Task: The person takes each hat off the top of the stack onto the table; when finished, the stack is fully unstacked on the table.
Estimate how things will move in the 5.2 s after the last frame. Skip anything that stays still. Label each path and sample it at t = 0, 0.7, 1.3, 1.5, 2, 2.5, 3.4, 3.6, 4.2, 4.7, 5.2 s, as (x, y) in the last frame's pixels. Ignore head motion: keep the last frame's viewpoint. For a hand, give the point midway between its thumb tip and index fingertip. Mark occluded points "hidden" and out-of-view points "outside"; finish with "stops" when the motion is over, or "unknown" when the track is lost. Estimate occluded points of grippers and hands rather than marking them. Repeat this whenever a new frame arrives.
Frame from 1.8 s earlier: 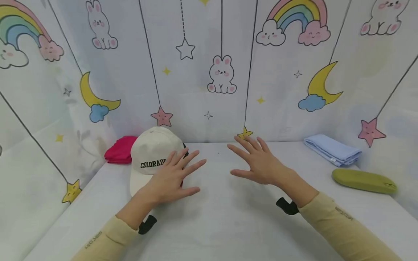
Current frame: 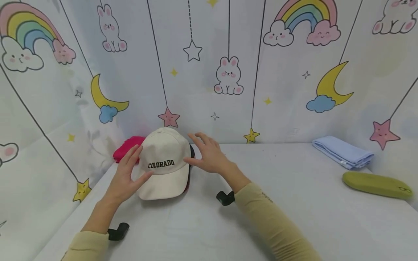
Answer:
cream COLORADO baseball cap: (163, 162) (163, 162) (162, 162) (163, 162) (162, 161) (162, 156) (170, 147) (174, 146) (193, 141) (209, 141) (217, 144)
left hand: (147, 161) (139, 163) (142, 172) (143, 173) (143, 171) (142, 166) (151, 156) (156, 156) (175, 148) (192, 147) (201, 150)
right hand: (187, 147) (180, 143) (178, 149) (178, 150) (177, 148) (178, 143) (188, 131) (193, 129) (213, 126) (228, 126) (236, 130)

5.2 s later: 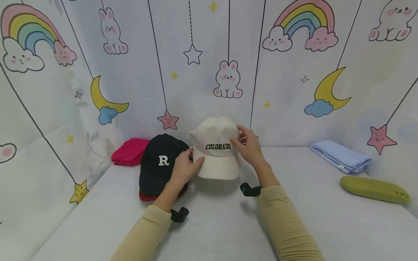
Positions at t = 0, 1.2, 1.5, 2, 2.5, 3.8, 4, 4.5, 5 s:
cream COLORADO baseball cap: (216, 146) (219, 159) stops
left hand: (200, 153) (203, 167) (202, 168) (203, 167) (202, 163) (179, 148) (174, 150) (164, 154) (152, 159)
right hand: (235, 133) (236, 145) (235, 146) (233, 148) (228, 154) (225, 154) (224, 153) (224, 151) (223, 150)

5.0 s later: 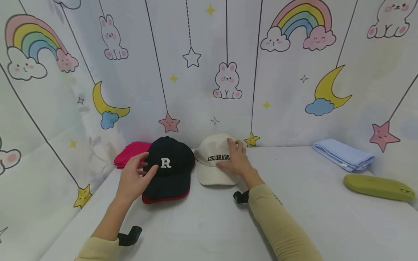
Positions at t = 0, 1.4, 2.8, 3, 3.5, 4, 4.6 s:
left hand: (153, 161) (144, 167) (145, 175) (145, 175) stops
right hand: (224, 151) (213, 140) (187, 146) (185, 146) (181, 147) (182, 151) (182, 153)

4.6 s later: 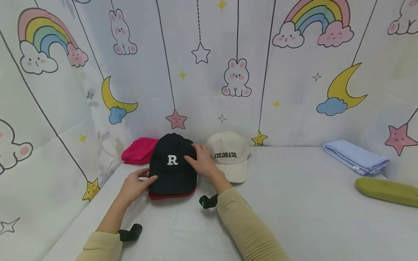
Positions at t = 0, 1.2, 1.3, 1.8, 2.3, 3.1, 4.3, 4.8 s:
navy baseball cap with white R: (173, 163) (173, 159) (173, 158) (173, 157) (174, 154) (176, 150) (187, 139) (204, 137)
left hand: (154, 174) (154, 168) (154, 167) (154, 164) (154, 161) (154, 157) (166, 147) (185, 143)
right hand: (189, 150) (191, 143) (191, 143) (192, 140) (193, 137) (194, 132) (205, 122) (223, 120)

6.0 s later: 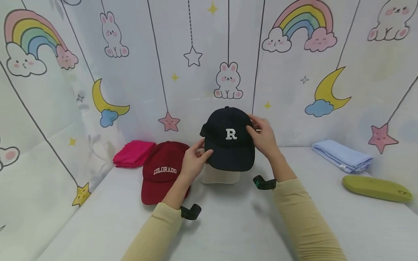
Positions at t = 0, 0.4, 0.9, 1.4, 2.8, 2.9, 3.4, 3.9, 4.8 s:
navy baseball cap with white R: (229, 138) (240, 138) (253, 137) (265, 138) (270, 154) (270, 155) (267, 159) stops
left hand: (210, 144) (222, 144) (235, 143) (248, 144) (253, 158) (253, 159) (251, 165) (250, 166) (243, 159)
right hand: (249, 121) (260, 120) (272, 120) (285, 120) (286, 139) (286, 140) (281, 143) (278, 144) (272, 151)

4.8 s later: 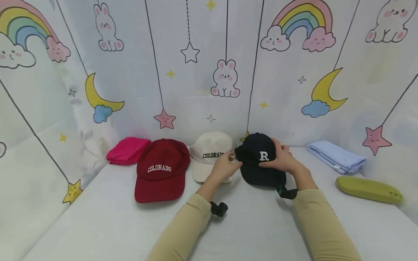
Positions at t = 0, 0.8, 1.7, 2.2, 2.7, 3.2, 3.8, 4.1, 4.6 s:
left hand: (239, 158) (227, 164) (210, 165) (195, 162) (176, 160) (160, 163) (144, 167) (140, 169) (137, 174)
right hand: (268, 151) (265, 151) (264, 151) (264, 149) (263, 144) (255, 139) (235, 136) (220, 135) (198, 137)

